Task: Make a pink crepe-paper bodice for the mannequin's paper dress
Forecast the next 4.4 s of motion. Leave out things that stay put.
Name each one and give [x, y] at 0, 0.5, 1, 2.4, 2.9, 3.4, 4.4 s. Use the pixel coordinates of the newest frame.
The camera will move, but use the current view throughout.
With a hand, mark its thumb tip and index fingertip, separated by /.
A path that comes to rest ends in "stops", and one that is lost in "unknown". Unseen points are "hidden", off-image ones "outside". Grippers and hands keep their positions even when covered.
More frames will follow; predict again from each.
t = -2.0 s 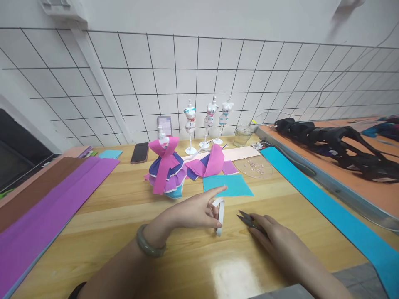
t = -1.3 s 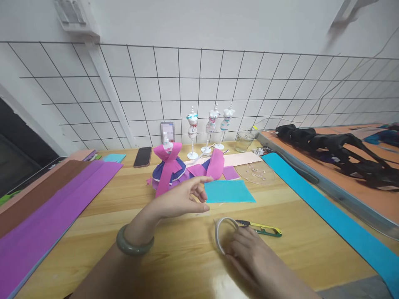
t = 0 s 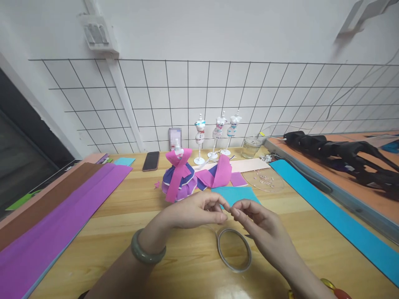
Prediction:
left hand: [229, 219]/[232, 214] [222, 202]/[223, 204] [181, 171]/[173, 174] [182, 171]/[174, 174] [185, 167]/[180, 175] [175, 165]/[173, 168] [184, 169]/[177, 151]
right hand: [233, 208]/[232, 215] [234, 218]/[234, 225] [205, 178]/[206, 162] [184, 167]/[190, 147] [183, 167]/[190, 147] [183, 167]/[190, 148] [191, 169]/[191, 165]

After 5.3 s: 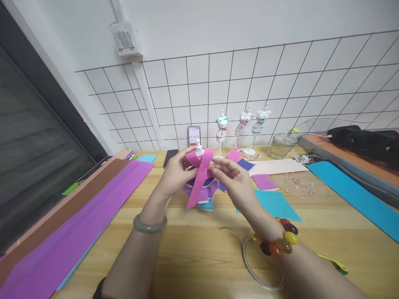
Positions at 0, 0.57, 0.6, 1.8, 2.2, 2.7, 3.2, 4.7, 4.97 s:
left hand: [207, 169]/[203, 148] [206, 168]/[202, 146] [206, 168]/[202, 146] [205, 170]/[202, 147] [205, 170]/[203, 147] [206, 166]/[201, 143] [206, 167]/[199, 140] stops
right hand: [212, 168]/[212, 161] [210, 172]/[220, 153] [210, 173]/[220, 153] [212, 179]/[209, 177] [213, 179]/[211, 177] [211, 180]/[206, 172] [207, 180]/[206, 173] [202, 174]/[204, 167] [204, 172]/[205, 165]

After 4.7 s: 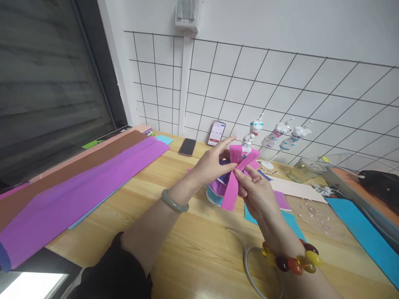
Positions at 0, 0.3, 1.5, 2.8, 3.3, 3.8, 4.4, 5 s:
left hand: [238, 165]/[240, 137] [238, 164]/[242, 135] [240, 164]/[240, 134] [238, 165]/[244, 137] [249, 175]/[237, 150] [246, 167]/[241, 170] [241, 163]/[237, 168] [238, 163]/[234, 166]
right hand: [235, 169]/[234, 164] [236, 169]/[234, 162] [242, 166]/[238, 164] [242, 166]/[238, 166] [241, 168]/[239, 165] [244, 165]/[240, 165] [245, 163]/[240, 162] [248, 164]/[241, 162]

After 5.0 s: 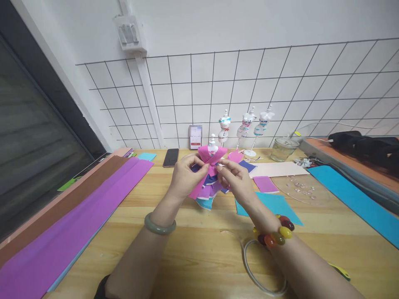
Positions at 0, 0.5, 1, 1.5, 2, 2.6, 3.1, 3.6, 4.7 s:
yellow and black thread snips: [325, 263] [325, 263] [325, 263] [325, 263] [325, 263] [325, 263] [325, 263] [325, 263] [257, 211]
left hand: [209, 165]/[206, 169] [214, 166]/[205, 157] [213, 166]/[203, 151] [214, 167]/[202, 142] [214, 168]/[208, 146] [211, 167]/[206, 146] [207, 172]/[206, 151] [202, 176]/[195, 179] [205, 179]/[199, 186]
right hand: [216, 165]/[214, 163] [215, 165]/[215, 165] [215, 165]/[216, 158] [217, 166]/[233, 138] [217, 168]/[227, 141] [232, 166]/[235, 147] [262, 271]/[259, 280] [275, 285]/[256, 272] [248, 206]/[246, 216]

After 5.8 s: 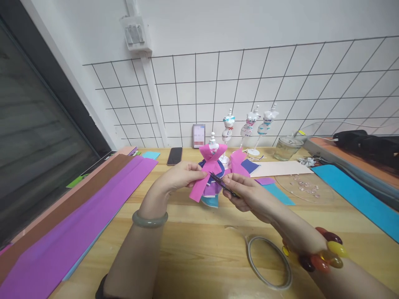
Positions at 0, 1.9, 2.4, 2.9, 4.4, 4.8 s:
small mannequin in layered paper dress with pink bodice: [212, 172] [209, 172] [209, 172] [211, 172] [235, 172] [235, 179]
yellow and black thread snips: [231, 189] [293, 214] [320, 230] [320, 230] [332, 240] [332, 240]
short pink crepe-paper strip end: [198, 190] [179, 198] stops
left hand: [212, 174]/[202, 181] [185, 193]/[183, 193] [186, 162]/[183, 147] [216, 163]/[198, 135] [233, 180]/[225, 147] [223, 168]/[215, 139]
right hand: [222, 176]/[226, 188] [289, 212]/[284, 207] [317, 229]/[312, 225] [310, 233]/[306, 224] [237, 165]/[250, 148] [239, 167]/[254, 148]

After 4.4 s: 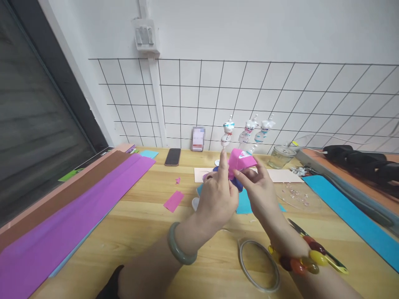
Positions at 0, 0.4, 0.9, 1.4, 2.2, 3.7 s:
small mannequin in layered paper dress with pink bodice: [232, 176] [231, 182] [224, 182] [219, 184] [217, 185] [211, 175]
left hand: [230, 183]/[225, 151] [222, 171]/[216, 142] [229, 177]/[217, 144] [226, 174]/[226, 158] [220, 157]/[221, 151] [218, 166]/[210, 146]
right hand: [235, 169]/[247, 153] [237, 170]/[251, 154] [227, 171]/[239, 141] [224, 173]/[232, 144] [222, 176]/[231, 150] [273, 248]/[265, 225]

